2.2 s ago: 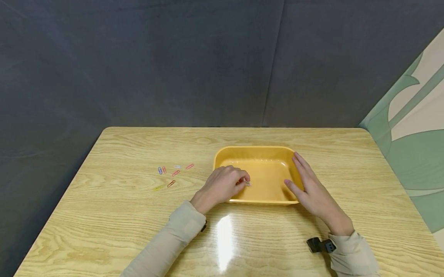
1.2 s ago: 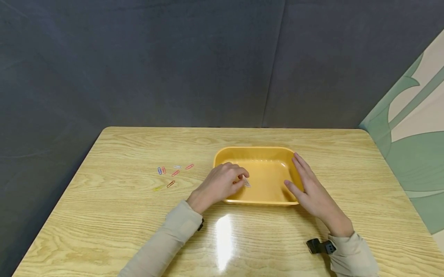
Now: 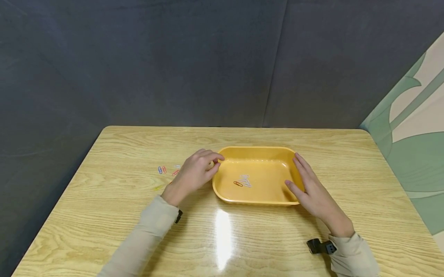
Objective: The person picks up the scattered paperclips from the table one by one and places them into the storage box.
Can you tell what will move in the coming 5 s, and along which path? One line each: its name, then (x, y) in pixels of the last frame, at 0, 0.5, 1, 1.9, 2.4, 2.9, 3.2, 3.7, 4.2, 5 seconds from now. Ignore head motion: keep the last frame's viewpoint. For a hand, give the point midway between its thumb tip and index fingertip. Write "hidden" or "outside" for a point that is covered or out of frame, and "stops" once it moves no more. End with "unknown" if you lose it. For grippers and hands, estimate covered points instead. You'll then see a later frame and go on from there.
pink paperclip: hidden hidden hidden (194, 164) (192, 165) (192, 166) (193, 167) (195, 168) (198, 167) (206, 164)
left hand: (226, 163) (217, 162) (209, 163) (200, 165) (196, 169) (196, 169) (197, 170) (200, 169) (202, 168) (212, 165)

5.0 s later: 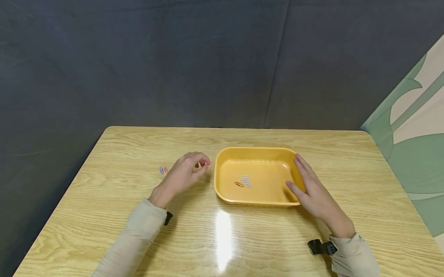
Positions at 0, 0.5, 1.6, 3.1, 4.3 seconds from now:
pink paperclip: (207, 165) (217, 167) (238, 173) (252, 180) (251, 192)
left hand: (213, 165) (224, 168) (244, 175) (257, 182) (256, 181)

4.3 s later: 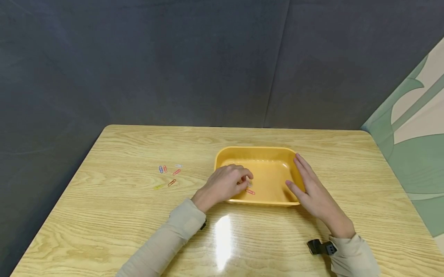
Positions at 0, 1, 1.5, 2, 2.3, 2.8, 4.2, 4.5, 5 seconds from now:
left hand: (256, 181) (239, 171) (222, 167) (210, 167) (205, 168) (196, 171) (178, 183) stops

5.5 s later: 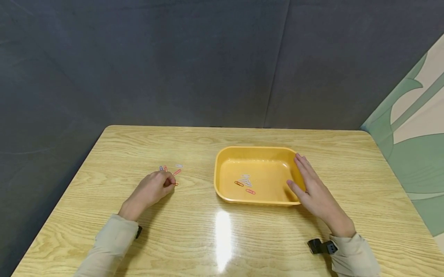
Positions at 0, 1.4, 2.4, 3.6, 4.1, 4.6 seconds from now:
red paperclip: (175, 185) (175, 182) (185, 175) (203, 165) (214, 165) (223, 166)
left hand: (179, 186) (179, 184) (190, 177) (207, 167) (218, 166) (226, 167)

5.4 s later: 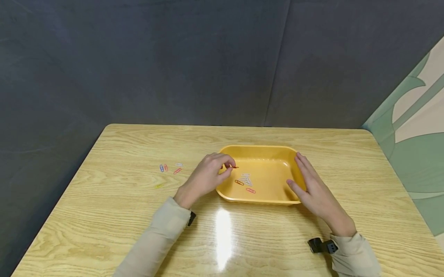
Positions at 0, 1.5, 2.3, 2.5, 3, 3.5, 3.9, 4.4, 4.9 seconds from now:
red paperclip: (234, 167) (253, 176) (255, 181) (255, 182) (253, 185) stops
left hand: (238, 169) (256, 177) (259, 181) (258, 181) (259, 183) (257, 179) (246, 173) (229, 171) (215, 172)

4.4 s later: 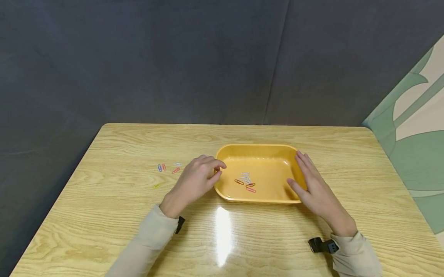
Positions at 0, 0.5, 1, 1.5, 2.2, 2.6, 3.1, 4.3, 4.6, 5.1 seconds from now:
left hand: (228, 171) (213, 171) (200, 175) (189, 178) (176, 181) (171, 184) (164, 186) (162, 188) stops

